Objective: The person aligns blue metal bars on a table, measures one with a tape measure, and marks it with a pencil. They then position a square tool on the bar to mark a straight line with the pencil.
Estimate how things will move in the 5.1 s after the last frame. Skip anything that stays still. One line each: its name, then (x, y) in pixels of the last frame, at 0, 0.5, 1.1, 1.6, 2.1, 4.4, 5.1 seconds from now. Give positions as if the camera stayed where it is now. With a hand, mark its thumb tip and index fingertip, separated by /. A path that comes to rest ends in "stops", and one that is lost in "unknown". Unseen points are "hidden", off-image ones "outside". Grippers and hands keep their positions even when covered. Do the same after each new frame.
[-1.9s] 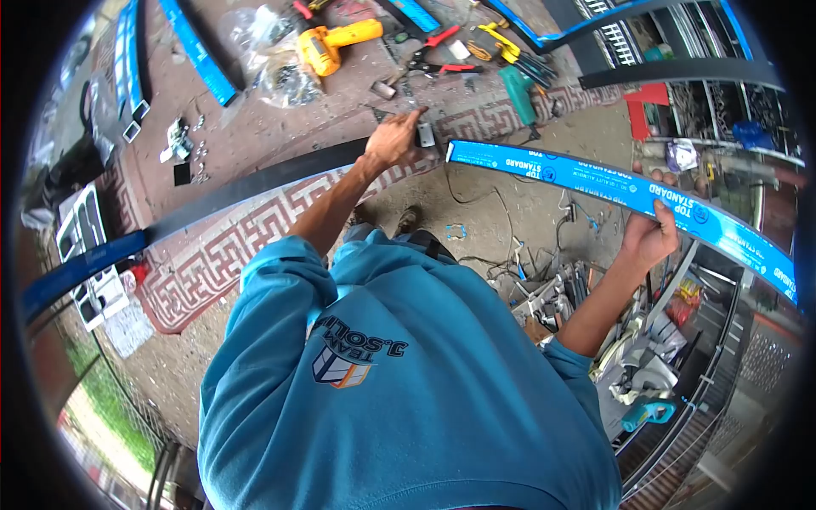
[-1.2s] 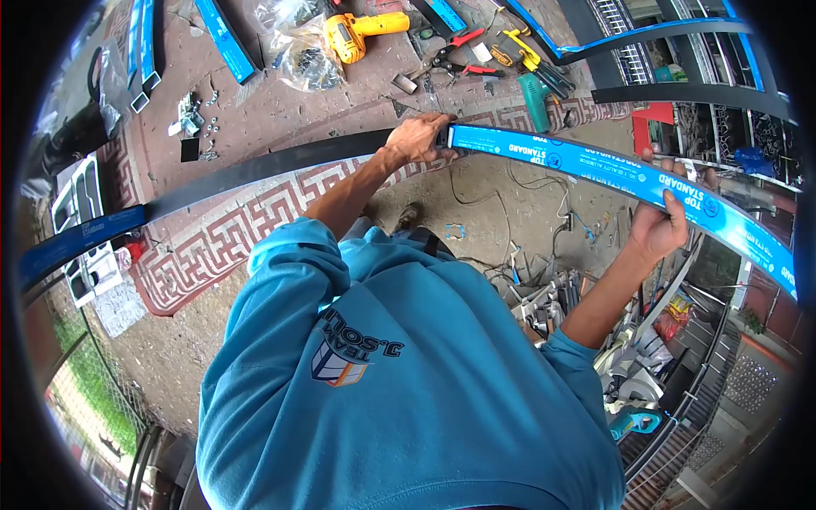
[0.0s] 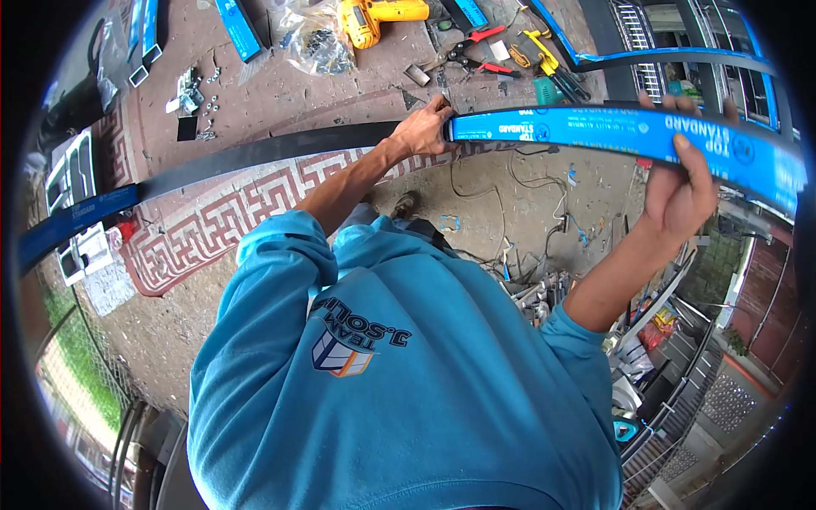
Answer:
straight blue metal bar: (631, 131) (616, 113) (563, 104) (631, 121) (766, 236) (359, 36) (317, 103)
L-shaped black and blue metal frame: (270, 148) (272, 149) (270, 149) (271, 152) (274, 150) (760, 309) (623, 401)
right hand: (681, 138)/(716, 100) (660, 116)/(691, 68) (655, 117)/(649, 71) (627, 101)/(668, 77) unknown

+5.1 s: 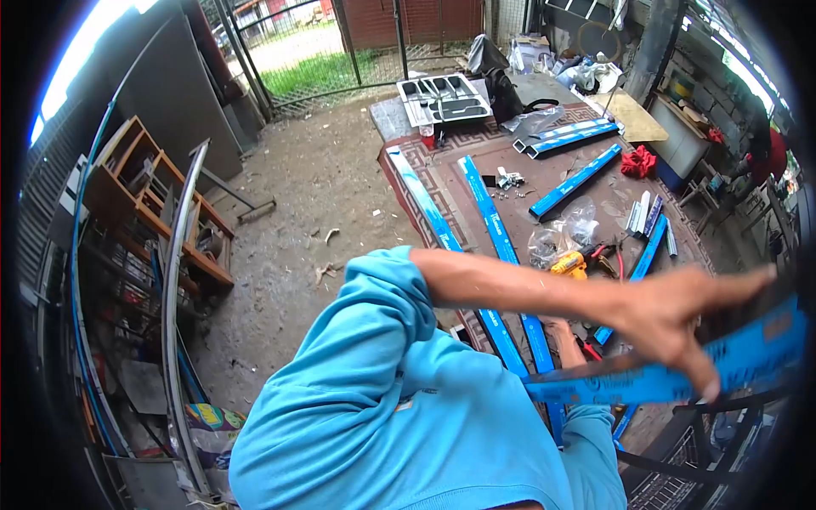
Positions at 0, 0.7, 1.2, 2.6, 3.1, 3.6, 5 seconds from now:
straight blue metal bar: (510, 261) (506, 278) (505, 292) stops
L-shaped black and blue metal frame: (449, 245) (492, 251) (509, 285) (497, 303) (503, 315) (501, 319) (493, 305)
left hand: (694, 409)/(750, 268) (632, 478)/(719, 409) (593, 370)/(615, 364) (471, 284)/(499, 286) (477, 290)/(503, 293) (476, 289)/(503, 293) (484, 282)/(500, 292)
right hand: (511, 295)/(511, 281) (559, 369)/(561, 350) (564, 398)/(587, 410) (529, 395)/(533, 402) (521, 395)/(528, 395) (511, 397)/(524, 396) (466, 351)/(476, 363)

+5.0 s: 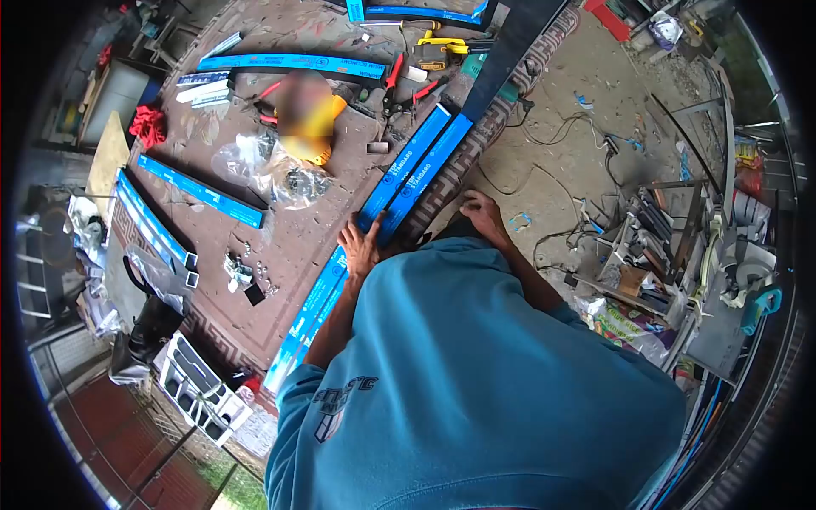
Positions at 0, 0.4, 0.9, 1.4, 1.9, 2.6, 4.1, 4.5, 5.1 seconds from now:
L-shaped black and blue metal frame: (398, 212) (385, 221) (374, 231) (374, 232) (383, 224) (378, 256) (305, 206) (327, 213) (293, 210)
left hand: (375, 237)/(379, 213) (398, 237)/(372, 207) (394, 240)/(373, 207) (402, 234)/(378, 204) (403, 234)/(382, 201) (340, 289)/(309, 275) (254, 275)/(246, 256) (258, 268)/(246, 258) (344, 192)/(328, 185)
right hand: (459, 212)/(464, 196) (488, 209)/(492, 207) (511, 185)/(505, 177) (526, 151)/(519, 142) (506, 160)/(501, 147) (461, 158)/(466, 134) outside (315, 30)/(326, 19) (428, 48)/(438, 17)

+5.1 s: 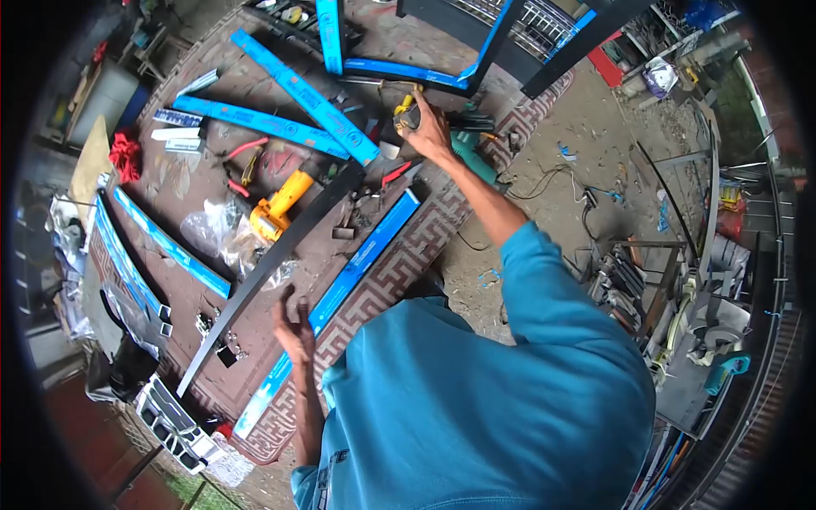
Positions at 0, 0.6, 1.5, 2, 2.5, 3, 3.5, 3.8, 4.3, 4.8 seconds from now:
black and yellow tape measure: (408, 116) (411, 276) (419, 274) (380, 314) (265, 436) (234, 454) (243, 458) (254, 455) (263, 449) (263, 452)
yellow pencil: hidden (500, 126) (493, 190) (409, 308) (368, 319) (340, 326) (345, 330) (368, 312) (327, 352) (339, 349)
left hand: (305, 298)/(290, 287) (373, 249)/(412, 249) (409, 263)/(410, 259) (362, 280)/(363, 267) (271, 429)/(270, 425) (239, 436)/(242, 438) (247, 440)/(245, 434) (248, 439)/(246, 433) (263, 434)/(262, 430) (262, 431)/(264, 429)
right hand: (403, 126)/(417, 90) (482, 137)/(484, 130) (499, 192)/(487, 183) (368, 291)/(372, 291) (382, 244)/(383, 230) (345, 274)/(349, 286) (345, 277)/(348, 293) (364, 264)/(377, 267) (330, 333)/(344, 314) (329, 331)/(347, 304)

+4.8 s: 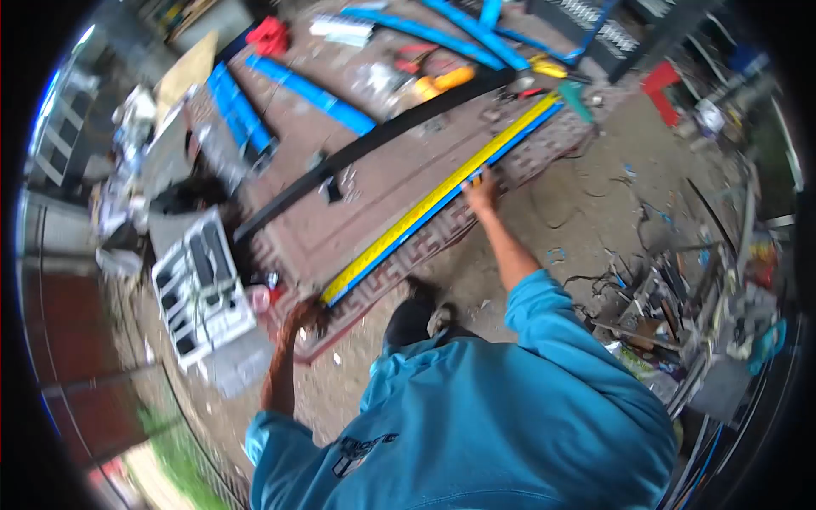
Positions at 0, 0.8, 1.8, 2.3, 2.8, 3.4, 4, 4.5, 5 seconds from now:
yellow pencil: (479, 182) (482, 206) stops
right hand: (462, 183)/(485, 163) (460, 184)/(467, 171) (462, 183)/(476, 175) (460, 184)/(475, 173) (460, 184)/(484, 168) (460, 185)/(483, 169) (462, 183)/(476, 178) (460, 184)/(474, 178) (461, 185)/(483, 169)

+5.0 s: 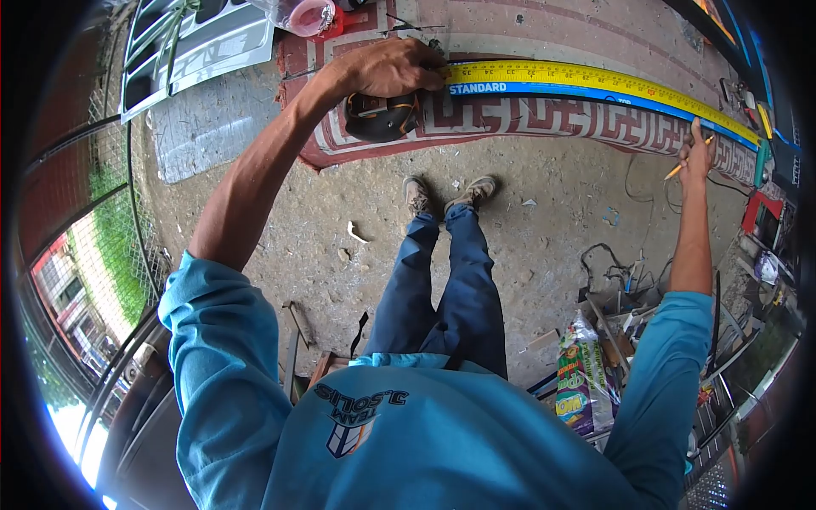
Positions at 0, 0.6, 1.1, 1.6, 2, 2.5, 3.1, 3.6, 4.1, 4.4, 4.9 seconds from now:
black and yellow tape measure: (381, 116) (380, 117) (378, 115) (379, 116) (380, 118) (385, 117) (410, 115) (424, 140) (433, 141) (405, 146) (415, 144)
yellow pencil: (687, 159) (688, 160) (686, 161) (685, 162) (687, 162) (685, 163) (691, 163) (742, 135) (732, 128) stops
left hand: (443, 76)/(438, 65) (442, 80)/(437, 66) (438, 77)/(429, 83) (433, 81)/(432, 83) (425, 89)/(423, 85) (442, 89)/(435, 80) (453, 81)/(438, 81) (444, 88)/(426, 100) (444, 83)/(429, 87) (417, 86)/(402, 96) (426, 82)/(416, 95)
right hand: (693, 119)/(706, 126) (692, 119)/(702, 126) (696, 117)/(692, 129) (696, 118)/(691, 130) (692, 118)/(688, 132) (694, 119)/(691, 133) (700, 125)/(697, 137) (757, 127)/(735, 122) (722, 118)/(713, 115) (716, 118)/(712, 117) (715, 117)/(712, 119)

